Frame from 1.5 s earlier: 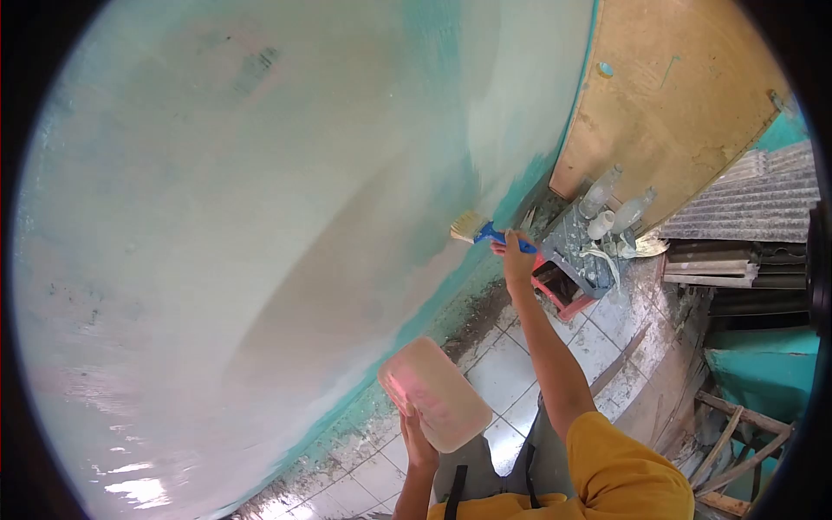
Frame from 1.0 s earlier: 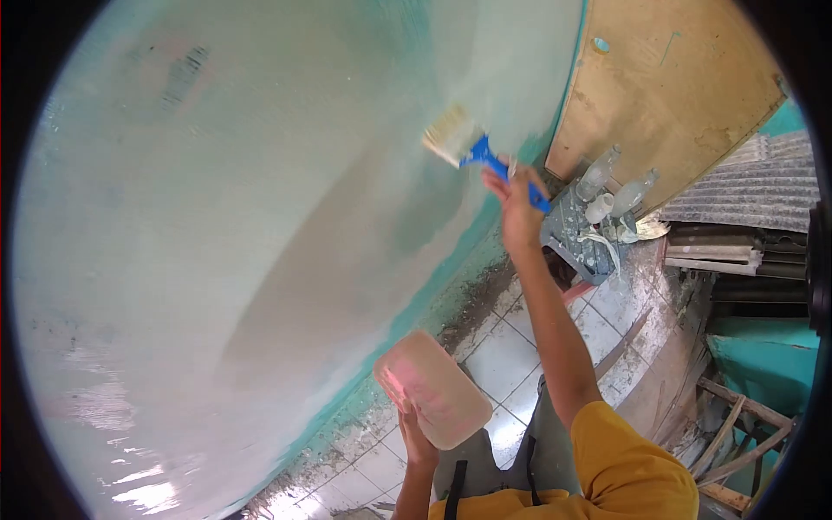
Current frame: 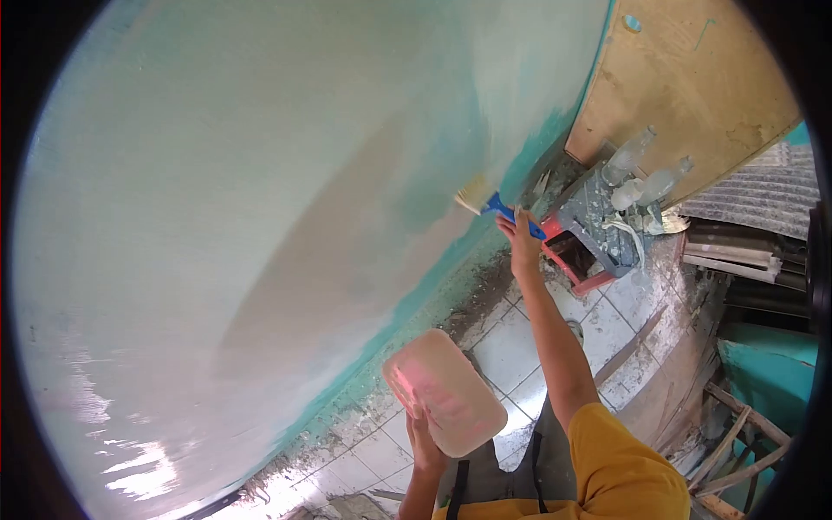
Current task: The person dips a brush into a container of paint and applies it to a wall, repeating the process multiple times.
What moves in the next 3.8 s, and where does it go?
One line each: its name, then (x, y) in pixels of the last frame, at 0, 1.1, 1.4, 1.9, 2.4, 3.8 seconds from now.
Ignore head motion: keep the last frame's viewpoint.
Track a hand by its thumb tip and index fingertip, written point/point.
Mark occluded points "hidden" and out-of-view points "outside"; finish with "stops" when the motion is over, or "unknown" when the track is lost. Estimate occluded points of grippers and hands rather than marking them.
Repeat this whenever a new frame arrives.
blue-handled paintbrush: (491, 204) (476, 210) (471, 197) (486, 247) (657, 367) (761, 332)
pink plastic paint container: (445, 393) (424, 401) (420, 400) (414, 401) (524, 410) (621, 338)
left hand: (412, 406)/(423, 382) (391, 414)/(407, 388) (386, 412)/(404, 386) (377, 414)/(395, 388) (478, 436)/(480, 390) (599, 360)/(561, 320)
right hand: (520, 208)/(508, 207) (497, 213)/(489, 213) (508, 211)/(494, 204) (506, 251)/(501, 252) (703, 348)/(689, 354) (779, 318)/(778, 338)

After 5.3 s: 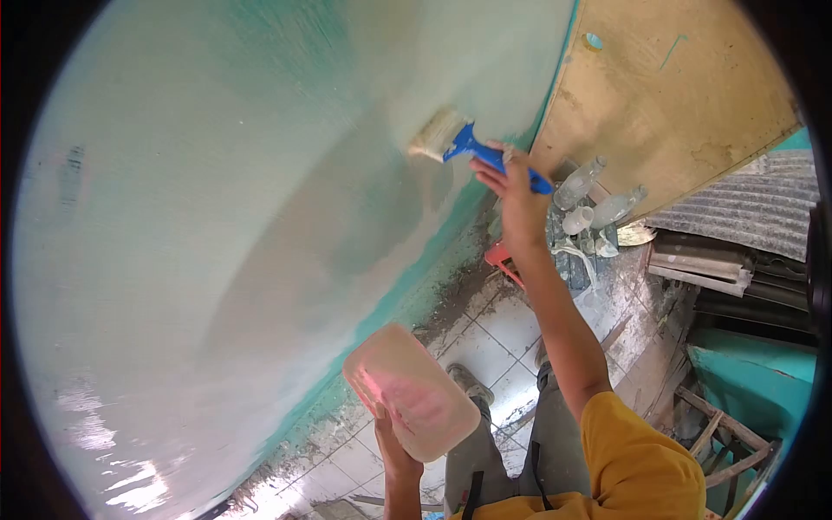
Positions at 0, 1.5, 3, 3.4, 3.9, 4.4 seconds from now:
blue-handled paintbrush: (464, 140) (455, 79) (444, 108) (459, 203) (454, 209) (456, 186)
pink plastic paint container: (411, 393) (415, 418) (420, 412) (423, 412) (430, 400) (426, 392)
left hand: (376, 403)/(394, 378) (380, 434)/(388, 402) (388, 428)/(396, 399) (393, 427)/(403, 408) (404, 412)/(410, 391) (401, 405)/(406, 385)
right hand: (508, 150)/(488, 146) (523, 86)/(487, 87) (508, 128)/(473, 120) (485, 204)/(471, 202) (482, 217)/(469, 211) (486, 197)/(471, 191)

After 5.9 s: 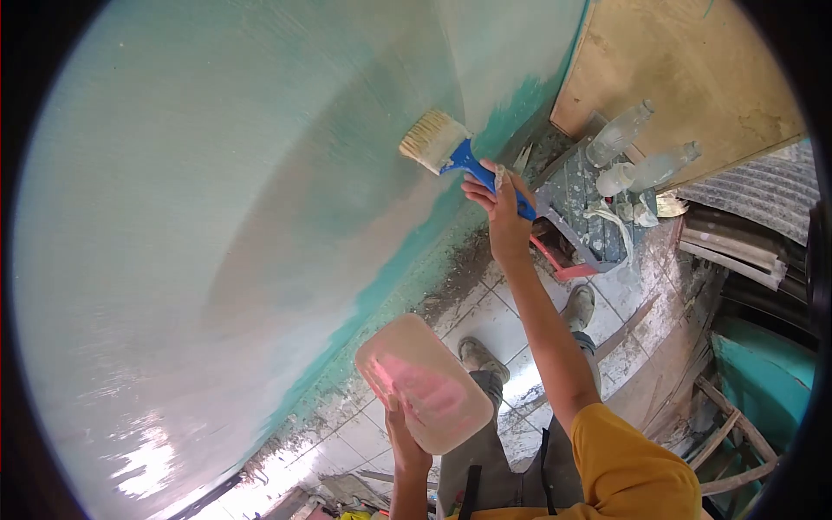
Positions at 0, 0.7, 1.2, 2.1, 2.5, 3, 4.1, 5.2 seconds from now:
blue-handled paintbrush: (460, 156) (446, 183) (476, 235) (514, 345) (532, 354) (543, 309) (434, 215) (432, 235)
pink plastic paint container: hidden (427, 388) (416, 372) (464, 343) (464, 360) (451, 359) (390, 389) (390, 398)
right hand: (500, 172)/(479, 163) (480, 199)/(461, 188) (503, 241)/(494, 239) (531, 342)/(539, 345) (559, 353)/(554, 355) (568, 306)/(562, 312) (462, 233)/(452, 221) (449, 244)/(445, 239)

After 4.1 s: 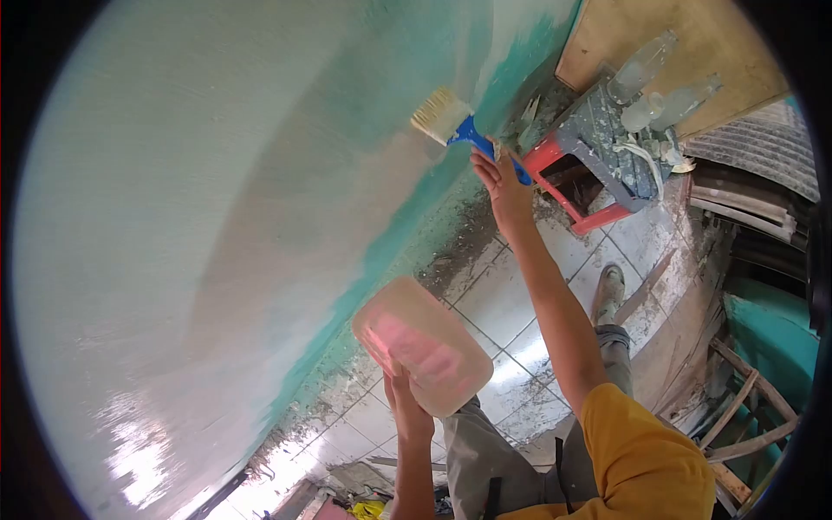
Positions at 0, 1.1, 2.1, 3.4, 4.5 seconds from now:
blue-handled paintbrush: (465, 131) (454, 168) (430, 121) (432, 184) (377, 161)
pink plastic paint container: (422, 347) (421, 361) (430, 360) (406, 381) (391, 383)
left hand: (395, 361)/(400, 337) (391, 377)/(401, 353) (398, 380)/(405, 351) (376, 403)/(387, 372) (356, 408)/(369, 371)
right hand: (500, 148)/(485, 139) (476, 175)/(468, 173) (482, 149)/(459, 136) (453, 192)/(446, 189) (436, 190)/(413, 170)

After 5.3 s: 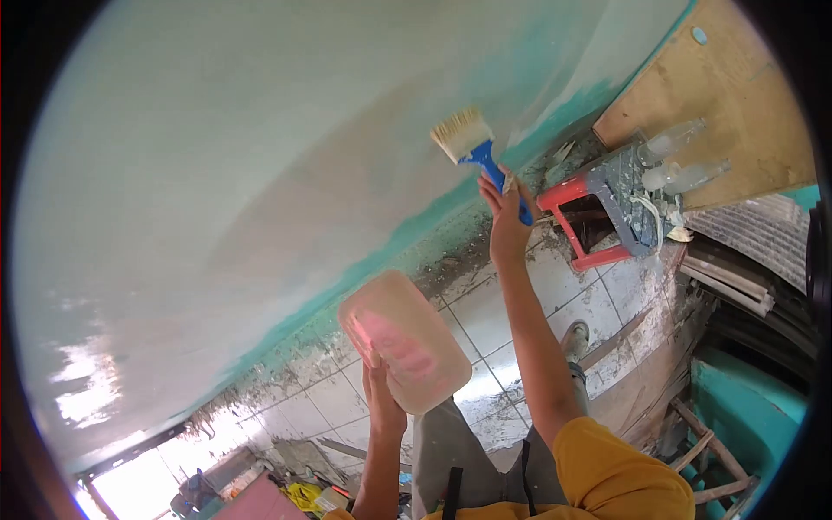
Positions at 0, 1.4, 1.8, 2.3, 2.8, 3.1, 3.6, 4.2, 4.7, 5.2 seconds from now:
blue-handled paintbrush: (481, 153) (484, 150) (476, 194) (474, 181) (508, 239) (636, 337) hidden outside hidden outside
pink plastic paint container: (404, 342) (409, 346) (403, 346) (409, 344) (414, 349) (487, 365) (678, 432) (572, 505) outside (620, 476)
left hand: (377, 357)/(383, 332) (379, 354)/(392, 334) (374, 357)/(383, 337) (378, 355)/(388, 336) (380, 360)/(388, 337) (444, 392)/(441, 347) (660, 498)/(597, 399) outside/(517, 449) outside/(524, 465) outside/(568, 423)
right hand: (515, 180)/(499, 165) (524, 182)/(506, 166) (495, 203)/(486, 200) (501, 200)/(489, 189) (538, 251)/(526, 248) (676, 353)/(660, 343) unknown

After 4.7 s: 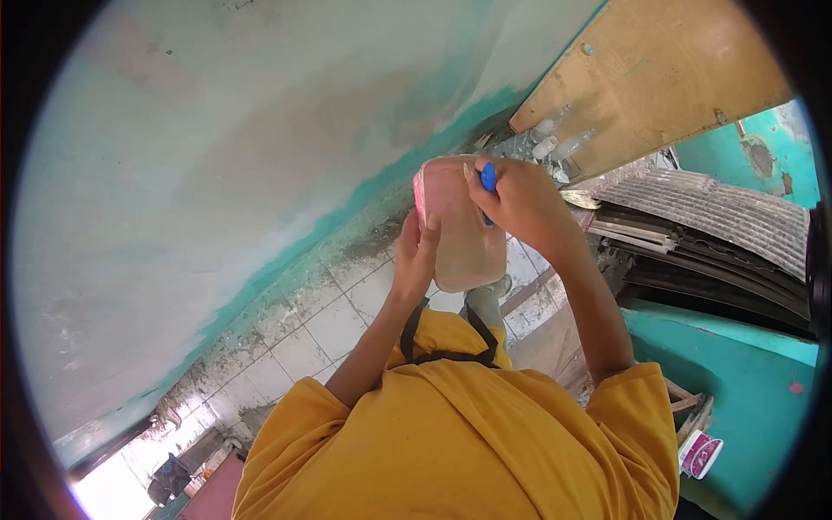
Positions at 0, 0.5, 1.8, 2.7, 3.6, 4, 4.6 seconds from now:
blue-handled paintbrush: (486, 190) (486, 231) (546, 157) (529, 93) (554, 93) (557, 84) (590, 12)
pink plastic paint container: (458, 224) (477, 216) (517, 149) (481, 122) (495, 121) (492, 121) (497, 98)
left hand: (433, 216)/(432, 206) (438, 210)/(450, 204) (489, 134)/(490, 145) (447, 104)/(460, 117) (469, 100)/(470, 118) (471, 102)/(464, 113) (472, 80)/(471, 93)
right hand: (474, 173)/(492, 184) (490, 214)/(504, 222) (543, 145)/(550, 148) (543, 77)/(549, 94) (569, 75)/(573, 89) (569, 67)/(575, 82) (613, 23)/(604, 26)

